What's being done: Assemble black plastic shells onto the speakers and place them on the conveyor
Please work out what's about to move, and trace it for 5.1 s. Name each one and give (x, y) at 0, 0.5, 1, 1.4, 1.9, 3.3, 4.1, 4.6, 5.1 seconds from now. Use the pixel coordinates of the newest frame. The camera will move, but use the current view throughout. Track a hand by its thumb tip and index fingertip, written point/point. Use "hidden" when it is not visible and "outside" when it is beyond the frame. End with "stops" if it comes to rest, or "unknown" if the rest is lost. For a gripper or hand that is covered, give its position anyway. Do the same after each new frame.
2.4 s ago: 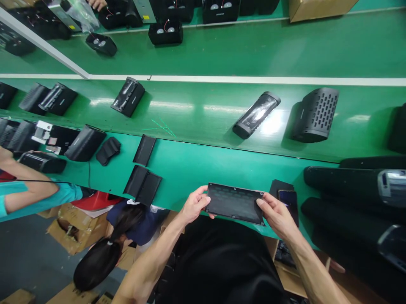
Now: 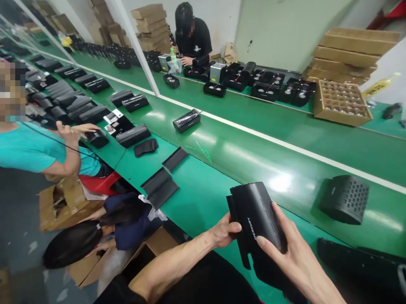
black perforated plastic shell: (237, 228) (237, 235) (234, 226) (234, 209) (243, 280) (237, 286) (238, 283) (240, 286) (242, 278)
black speaker body: (261, 228) (253, 227) (249, 220) (252, 214) (257, 265) (252, 270) (253, 268) (256, 269) (256, 266)
left hand: (244, 227)/(255, 211) (238, 224)/(251, 211) (237, 215)/(252, 208) (242, 210)/(242, 200) (228, 245)/(232, 215) (219, 246)/(218, 224) (216, 250)/(217, 222) (220, 251)/(221, 223) (222, 246)/(220, 224)
right hand: (260, 233)/(272, 203) (253, 227)/(266, 202) (253, 230)/(264, 203) (248, 241)/(275, 229) outside/(279, 274) outside/(272, 269) outside/(275, 271) outside/(275, 271) (273, 290)/(274, 267)

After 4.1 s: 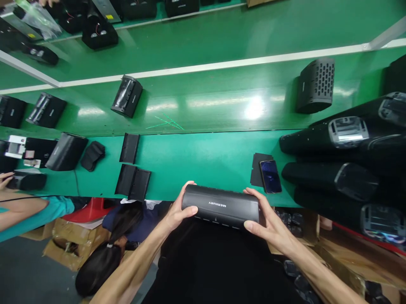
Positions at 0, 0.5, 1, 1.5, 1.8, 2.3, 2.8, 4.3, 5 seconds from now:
black perforated plastic shell: (219, 220) (220, 221) (224, 212) (224, 203) (226, 202) (214, 178) (224, 212) (219, 188) (245, 83)
black speaker body: (220, 205) (221, 205) (225, 199) (224, 197) (226, 198) (210, 176) (225, 199) (220, 185) (241, 84)
left hand: (193, 209)/(191, 184) (195, 208)/(194, 183) (198, 201)/(196, 184) unknown
right hand: (246, 220)/(246, 191) (248, 217)/(246, 191) (245, 206)/(247, 187) (242, 190)/(241, 189) (240, 189)/(241, 193) (236, 183)/(225, 182) (241, 206)/(240, 184) (237, 186)/(237, 178) (247, 101)/(246, 109)

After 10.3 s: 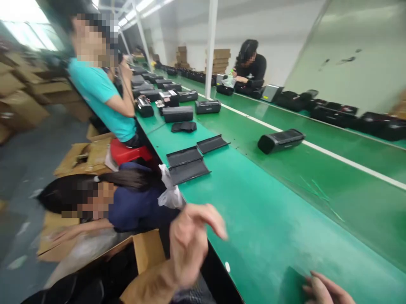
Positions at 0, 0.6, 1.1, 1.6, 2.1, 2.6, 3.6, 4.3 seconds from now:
black perforated plastic shell: (189, 171) (188, 173) (237, 259) outside outside outside outside outside
left hand: (200, 235)/(206, 234) (172, 181)/(175, 187) (199, 244)/(185, 254) (248, 259)/(243, 256) (265, 267)/(255, 266) (263, 269)/(253, 267) (262, 265)/(255, 257) (270, 260)/(260, 259)

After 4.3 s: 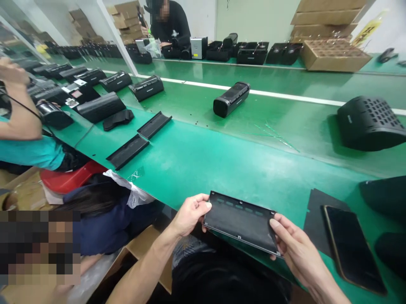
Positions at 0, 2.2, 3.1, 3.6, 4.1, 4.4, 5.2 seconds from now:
black perforated plastic shell: (241, 223) (196, 219) (189, 222) (189, 219) (224, 226) (226, 222) (237, 198)
black speaker body: (231, 99) (237, 191) (218, 203) (219, 204) (236, 205) (232, 204) (239, 192)
left hand: (215, 203)/(215, 205) (178, 214)/(199, 186) (179, 213)/(205, 186) (181, 210)/(208, 184) (181, 198)/(194, 173) (191, 202)/(193, 171) (212, 170)/(207, 172)
right hand: (269, 219)/(267, 221) (238, 221)/(240, 169) (229, 223)/(228, 180) (230, 225)/(231, 177) (248, 220)/(257, 194) (256, 218)/(261, 186) (260, 180)/(260, 180)

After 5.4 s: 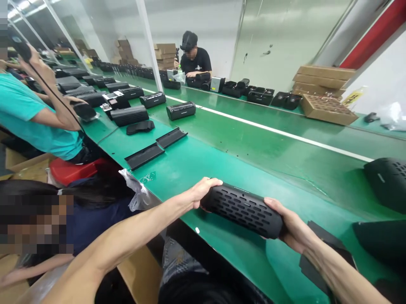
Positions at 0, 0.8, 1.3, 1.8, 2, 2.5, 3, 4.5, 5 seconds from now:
black perforated plastic shell: (241, 211) (224, 219) (203, 242) (225, 249) (241, 249) (244, 215) (242, 247) (241, 206) (275, 145)
black speaker body: (242, 208) (226, 217) (203, 244) (231, 227) (243, 232) (243, 234) (244, 227) (241, 204) (270, 146)
left hand: (223, 181)/(217, 185) (199, 207)/(210, 196) (195, 212)/(206, 223) (239, 239)/(228, 201) (219, 223)/(213, 190) (211, 237)/(207, 196) (215, 225)/(212, 194) (218, 183)/(218, 183) (204, 174)/(202, 173)
right hand: (261, 199)/(262, 203) (252, 221)/(238, 223) (221, 232)/(209, 229) (255, 220)/(246, 199) (271, 231)/(264, 210) (268, 254)/(270, 218) (266, 242)/(269, 216) (256, 206)/(259, 188) (268, 155)/(285, 146)

